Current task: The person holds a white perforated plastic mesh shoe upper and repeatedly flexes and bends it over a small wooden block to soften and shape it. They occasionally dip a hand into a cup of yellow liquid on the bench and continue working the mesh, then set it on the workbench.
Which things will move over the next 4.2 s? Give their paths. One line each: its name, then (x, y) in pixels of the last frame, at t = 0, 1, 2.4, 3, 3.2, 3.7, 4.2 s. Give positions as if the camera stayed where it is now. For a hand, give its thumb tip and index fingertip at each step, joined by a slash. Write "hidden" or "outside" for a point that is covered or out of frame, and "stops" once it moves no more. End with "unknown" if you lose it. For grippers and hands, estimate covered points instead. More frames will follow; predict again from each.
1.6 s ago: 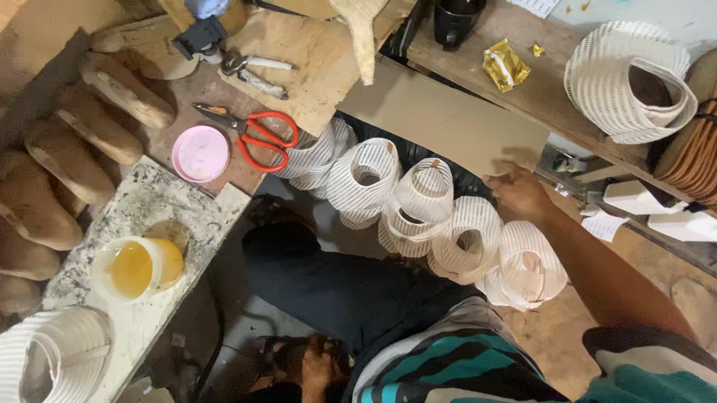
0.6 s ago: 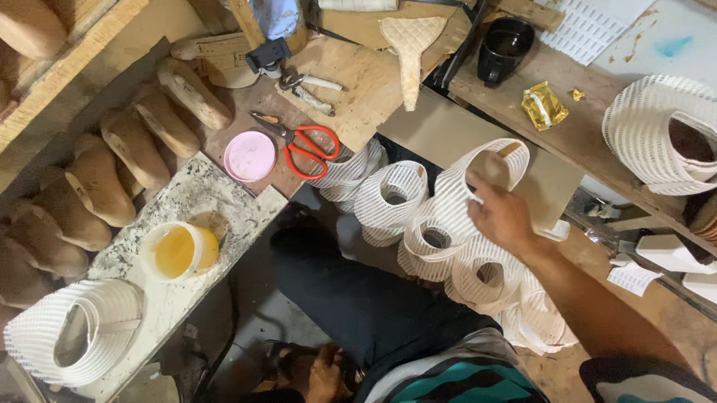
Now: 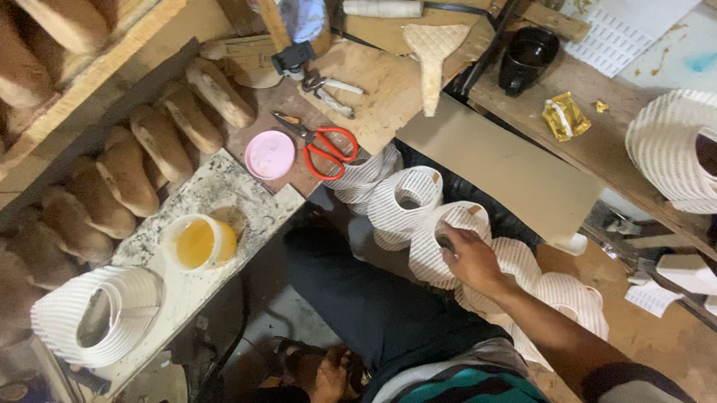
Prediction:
white mesh shoe upper with brown tab: (447, 242) (426, 235) stops
left hand: (352, 339)/(353, 326) (378, 322)/(336, 292) (217, 357)/(226, 306) (231, 356)/(243, 301) (225, 365)/(235, 311) (232, 376)/(241, 317) outside/(200, 344)
right hand: (435, 246)/(437, 210) (335, 291)/(307, 275) (300, 323)/(262, 298) (303, 241)/(278, 236) (311, 276)/(283, 250) (324, 269)/(307, 250) (315, 283)/(293, 266)

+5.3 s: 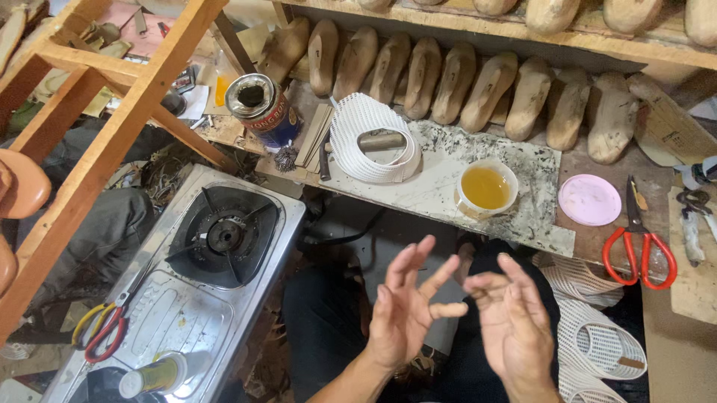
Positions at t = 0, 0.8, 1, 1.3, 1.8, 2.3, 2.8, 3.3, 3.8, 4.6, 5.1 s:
white mesh shoe upper with brown tab: (373, 140) (373, 140) (373, 140) (373, 140) (373, 140) (373, 140) (374, 139) (398, 174) (395, 177) (325, 259) (317, 327)
white mesh shoe upper with brown tab: (370, 137) (370, 137) (370, 137) (370, 137) (370, 137) (370, 137) (370, 135) (409, 154) (412, 154) (400, 153) (399, 140)
left hand: (380, 286)/(414, 244) (393, 310)/(420, 254) (391, 306)/(418, 251) (396, 313)/(425, 257) (383, 294)/(423, 251) (414, 248)/(417, 220) (407, 185)/(394, 151) (379, 209)/(371, 199) (380, 214)/(374, 201) (348, 284)/(323, 255) (340, 292)/(334, 274)
right hand: (513, 295)/(498, 265) (505, 292)/(518, 274) (496, 304)/(503, 278) (475, 313)/(487, 289) (482, 309)/(509, 269) (485, 306)/(490, 276) (486, 306)/(485, 278) (473, 306)/(470, 284) (464, 290)/(468, 261) (431, 170)/(466, 118) (468, 189)/(476, 170)

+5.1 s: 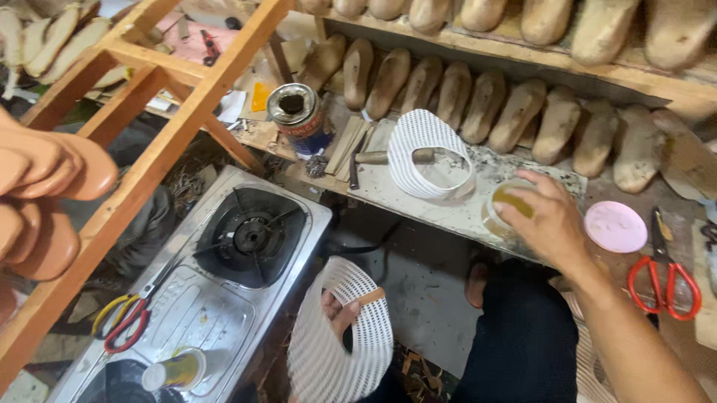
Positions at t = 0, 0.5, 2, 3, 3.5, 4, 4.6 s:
white mesh shoe upper with brown tab: (339, 332) (349, 299) (426, 339) (418, 335) (417, 315) (416, 323) (417, 326)
left hand: (359, 301)/(353, 283) (377, 297)/(381, 293) (428, 291)/(439, 286) (414, 290)/(425, 288) (429, 285)/(433, 261) (423, 287)/(435, 278) (400, 283)/(406, 265)
right hand: (496, 207)/(503, 189) (493, 232)/(509, 203) (480, 310)/(453, 303) (500, 230)/(510, 210) (465, 330)/(447, 305) (483, 325)/(461, 306) (506, 276)/(492, 254)

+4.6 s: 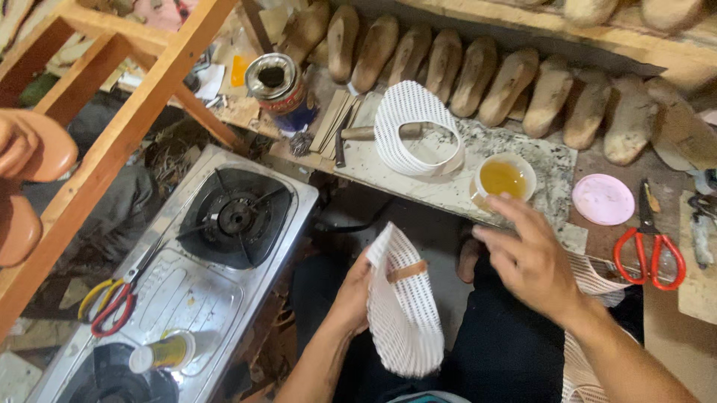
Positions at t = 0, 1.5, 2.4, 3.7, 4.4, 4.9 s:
white mesh shoe upper with brown tab: (403, 302) (394, 309) (397, 315) (381, 320) (380, 324) (389, 318)
left hand: (389, 261)/(395, 243) (400, 262)/(416, 252) (396, 264)/(408, 259) (395, 260)/(411, 268) (392, 257)/(408, 265) (414, 283)/(428, 290)
right hand: (494, 251)/(480, 229) (455, 292)/(430, 279) (439, 294)/(421, 269) (449, 298)/(444, 269) (455, 298)/(429, 285) (455, 266)/(454, 230)

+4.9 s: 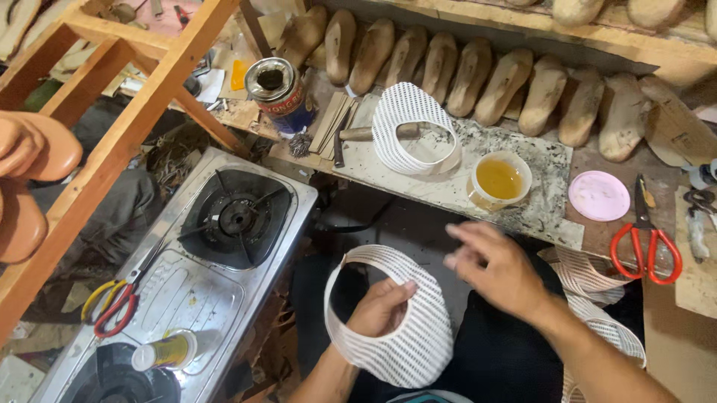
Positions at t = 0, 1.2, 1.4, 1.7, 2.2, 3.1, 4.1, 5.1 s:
white mesh shoe upper with brown tab: (389, 316) (384, 317) (374, 314) (380, 312) (385, 307) (382, 307) (368, 305) (362, 315)
left hand: (412, 281)/(427, 287) (413, 284)/(426, 288) (402, 276)/(417, 282) (403, 275)/(418, 279) (405, 285)/(422, 294) (407, 282)/(426, 294) (388, 274)/(410, 277) (406, 292)/(419, 287)
right hand: (453, 263)/(452, 227) (451, 289)/(428, 269) (451, 293)/(430, 271) (456, 295)/(428, 272) (444, 283)/(443, 247) (450, 310)/(434, 288) (459, 305)/(443, 284) (466, 266)/(461, 255)

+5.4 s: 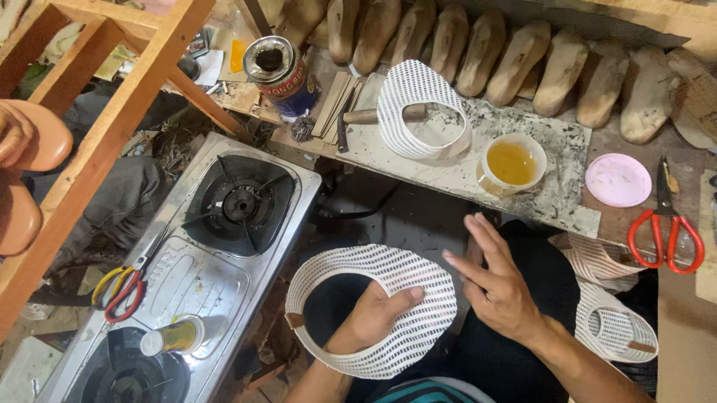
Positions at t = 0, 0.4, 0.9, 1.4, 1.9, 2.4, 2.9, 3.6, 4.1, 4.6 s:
white mesh shoe upper with brown tab: (373, 310) (378, 320) (371, 308) (390, 314) (394, 322) (382, 305) (394, 312) (400, 315) (400, 304) (402, 303)
left hand: (419, 291)/(433, 280) (423, 304)/(436, 294) (377, 262)/(398, 291) (411, 274)/(428, 269) (412, 278)/(424, 280) (386, 259)/(413, 273) (409, 272)/(421, 259) (413, 272)/(435, 283) (405, 265)/(414, 274) (407, 274)/(418, 277)
right hand: (461, 283)/(441, 260) (457, 272)/(430, 265) (503, 198)/(504, 175) (457, 264)/(444, 238) (466, 255)/(442, 239) (487, 184)/(506, 158) (447, 275)/(436, 248) (457, 259)/(445, 231) (470, 201)/(483, 176) (478, 227)/(474, 217)

